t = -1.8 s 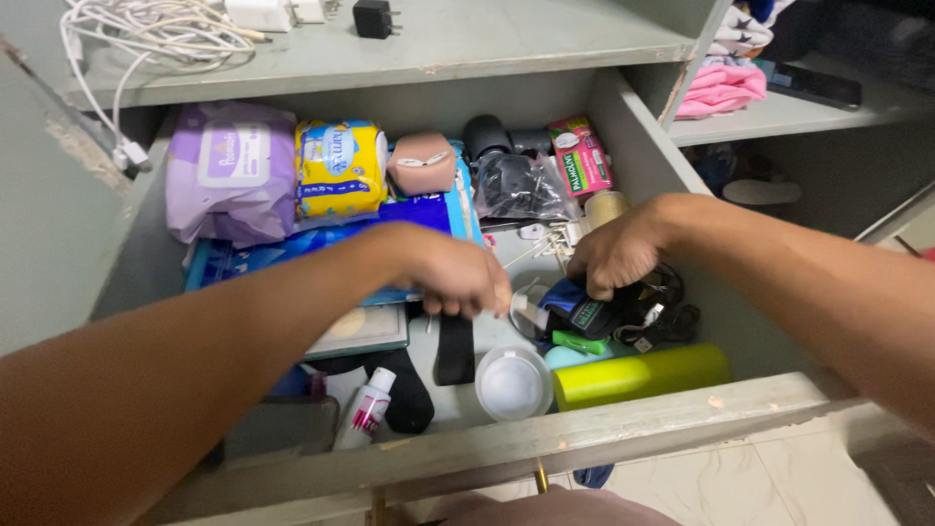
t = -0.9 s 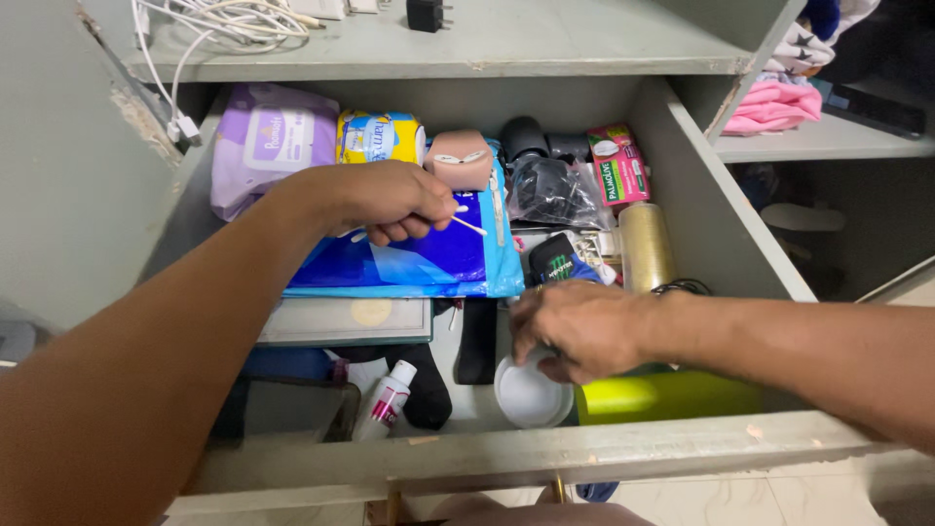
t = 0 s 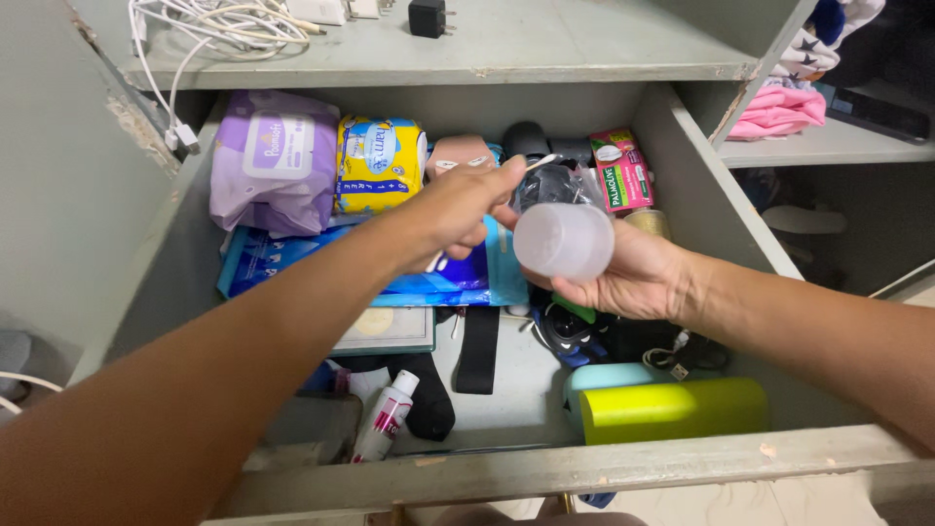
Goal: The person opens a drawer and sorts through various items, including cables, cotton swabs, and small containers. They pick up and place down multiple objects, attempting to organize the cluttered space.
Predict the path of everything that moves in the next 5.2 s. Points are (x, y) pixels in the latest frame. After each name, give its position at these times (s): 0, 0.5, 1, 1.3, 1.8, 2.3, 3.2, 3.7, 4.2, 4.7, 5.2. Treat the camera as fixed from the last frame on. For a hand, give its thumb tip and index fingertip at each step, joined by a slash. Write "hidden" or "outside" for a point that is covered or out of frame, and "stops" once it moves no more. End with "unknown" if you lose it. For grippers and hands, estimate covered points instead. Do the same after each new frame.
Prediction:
translucent white round container: (564, 241) (542, 281) (538, 375) (541, 413) stops
clear plastic lid: (564, 241) (542, 281) (542, 369) (577, 313) (619, 249) (623, 274) (635, 269) (640, 267) (632, 267) (636, 267) (644, 266)
small bunch of cotton swabs: (519, 172) (516, 130) (503, 166) (506, 278) (528, 376) (519, 410) (526, 414) stops
left hand: (515, 163)/(516, 197) (518, 122)/(507, 170) (494, 155)/(482, 192) (494, 261)/(469, 283) (491, 372)/(483, 360) (493, 384)/(538, 373) (518, 401)/(516, 391) (541, 416)/(533, 411) (462, 234)/(461, 243) (161, 173)/(166, 156) (450, 359)/(451, 347)
right hand: (563, 209)/(523, 225) (554, 215)/(516, 257) (536, 396)/(500, 334) (558, 307)/(526, 301) (584, 230)/(567, 238) (589, 262)/(577, 262) (597, 258)/(584, 257) (600, 253)/(584, 254) (598, 259)/(586, 257) (600, 258)/(587, 256) (615, 258)/(603, 259)

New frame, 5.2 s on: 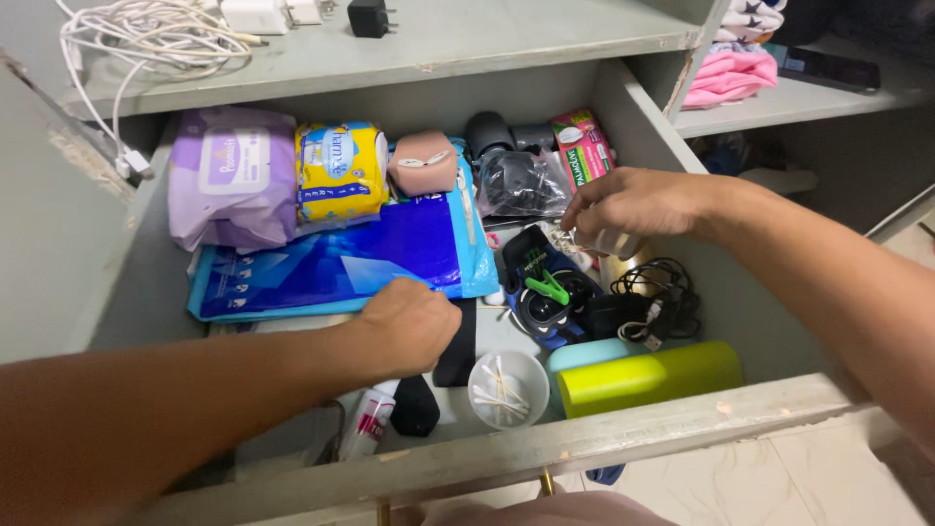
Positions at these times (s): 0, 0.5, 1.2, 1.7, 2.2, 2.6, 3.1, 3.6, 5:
black and blue glove: (546, 283) (546, 283) (559, 302) (590, 305) (589, 309) (595, 308) (594, 307) (598, 308) (587, 308)
green clothespin: (548, 286) (548, 286) (575, 300) (616, 313) (624, 324) (639, 350) stops
left hand: (428, 349)/(429, 337) (395, 329)/(399, 316) (493, 327)/(471, 319) (506, 322)/(501, 310) (446, 380)/(426, 365) (474, 308)/(482, 290) (481, 307)/(479, 292) (520, 262)/(514, 253) (450, 395)/(459, 378)
right hand: (578, 234)/(569, 236) (563, 270)/(554, 252) (600, 303)/(555, 275) (643, 316)/(604, 284) (645, 325)/(590, 297) (664, 334)/(614, 305) (670, 334)/(627, 306) (674, 341)/(629, 309) (668, 336)/(625, 309)

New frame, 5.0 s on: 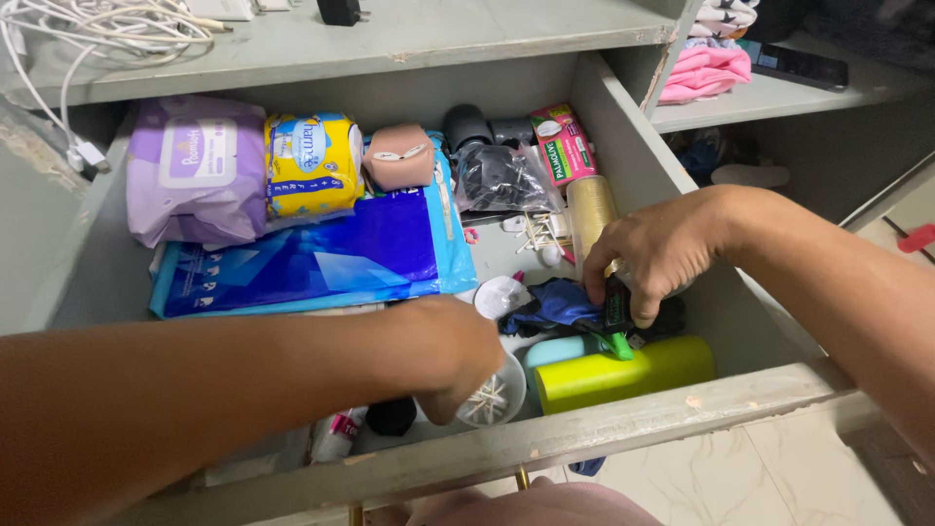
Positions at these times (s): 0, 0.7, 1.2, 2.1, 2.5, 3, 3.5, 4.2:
white plug charger: hidden (555, 225) (555, 225) (562, 227) (505, 200) (409, 232) stops
left hand: (430, 396)/(439, 378) (562, 244)/(532, 210) (557, 252)/(543, 208) (567, 243)/(554, 213) (499, 219)/(472, 192) (545, 231)/(549, 221) (563, 240)/(566, 210) (553, 246)/(546, 220)

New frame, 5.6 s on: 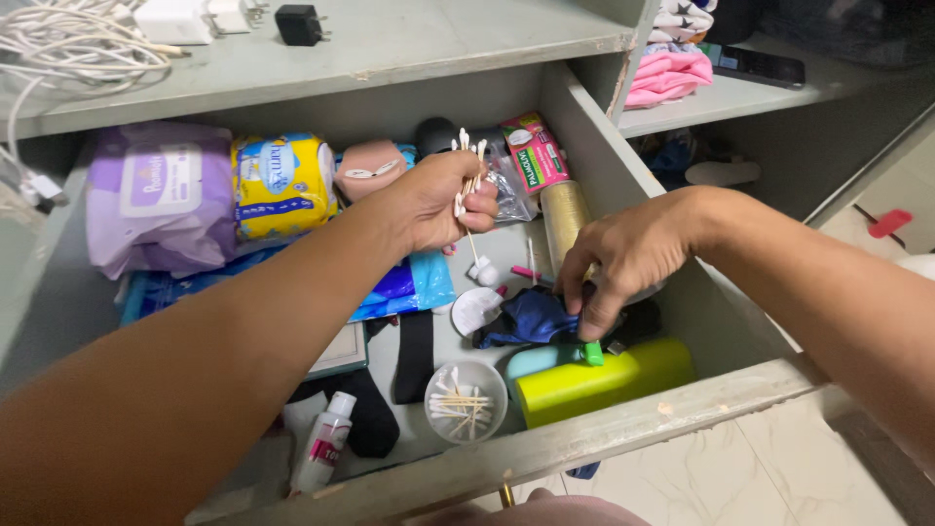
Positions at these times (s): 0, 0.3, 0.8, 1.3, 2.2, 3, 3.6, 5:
clear plastic lid: hidden (618, 266) (505, 246) hidden hidden hidden (498, 189) (478, 242)
large bunch of cotton swabs: (469, 183) (448, 179) (418, 151) (414, 148) (443, 156) (405, 137) (427, 126) (324, 49)
left hand: (488, 175)/(483, 173) (468, 162)/(458, 163) (427, 124)/(439, 126) (425, 105)/(430, 134) (482, 147)/(468, 183) (432, 154)/(440, 167) (458, 137)/(472, 158) (374, 13)/(366, 82)
right hand: (590, 339)/(575, 309) (564, 302)/(571, 296) (444, 260)/(459, 268) (439, 247)/(467, 255) (489, 203)/(446, 129) (526, 266)/(537, 255) (461, 143)/(456, 155) (436, 242)/(398, 226)

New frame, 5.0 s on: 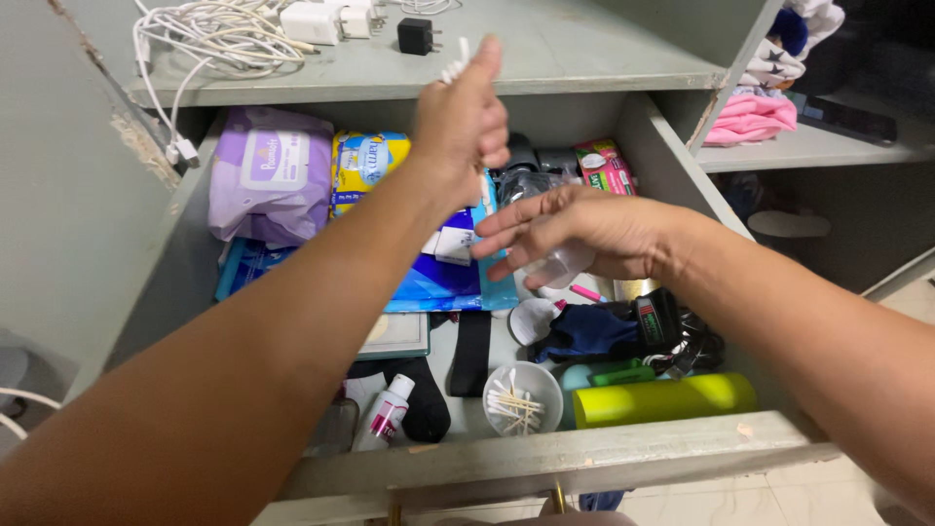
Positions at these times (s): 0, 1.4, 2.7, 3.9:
clear plastic lid: (560, 260) (585, 213) (631, 188) (653, 161)
large bunch of cotton swabs: (456, 73) (559, 155) (525, 410) (527, 411)
left hand: (495, 45)/(475, 104) (583, 157)/(570, 170) (508, 411)/(514, 394) (529, 376)/(535, 372)
right hand: (524, 254)/(484, 236) (572, 124)/(535, 173) (592, 138)/(585, 157) (631, 111)/(620, 127)

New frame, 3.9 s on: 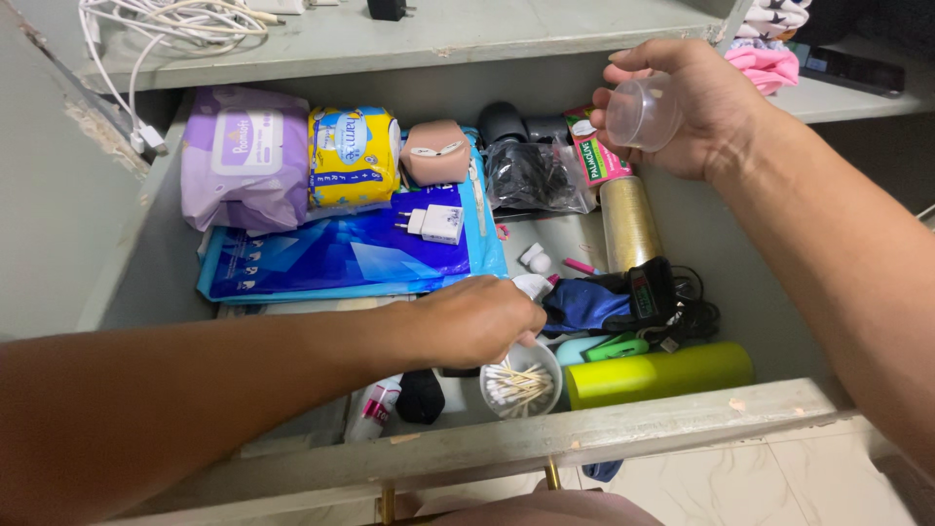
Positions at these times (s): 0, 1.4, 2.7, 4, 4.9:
clear plastic lid: (644, 113) (608, 131) (620, 134) (622, 133) (761, 74)
left hand: (519, 345)/(525, 341) (319, 168)/(334, 148) (496, 369)/(523, 351) (495, 346)/(520, 346) (640, 227)/(625, 240)
right hand: (620, 57)/(608, 77) (578, 83)/(570, 93) (588, 89)/(582, 102) (589, 87)/(584, 98) (785, 20)/(763, 35)

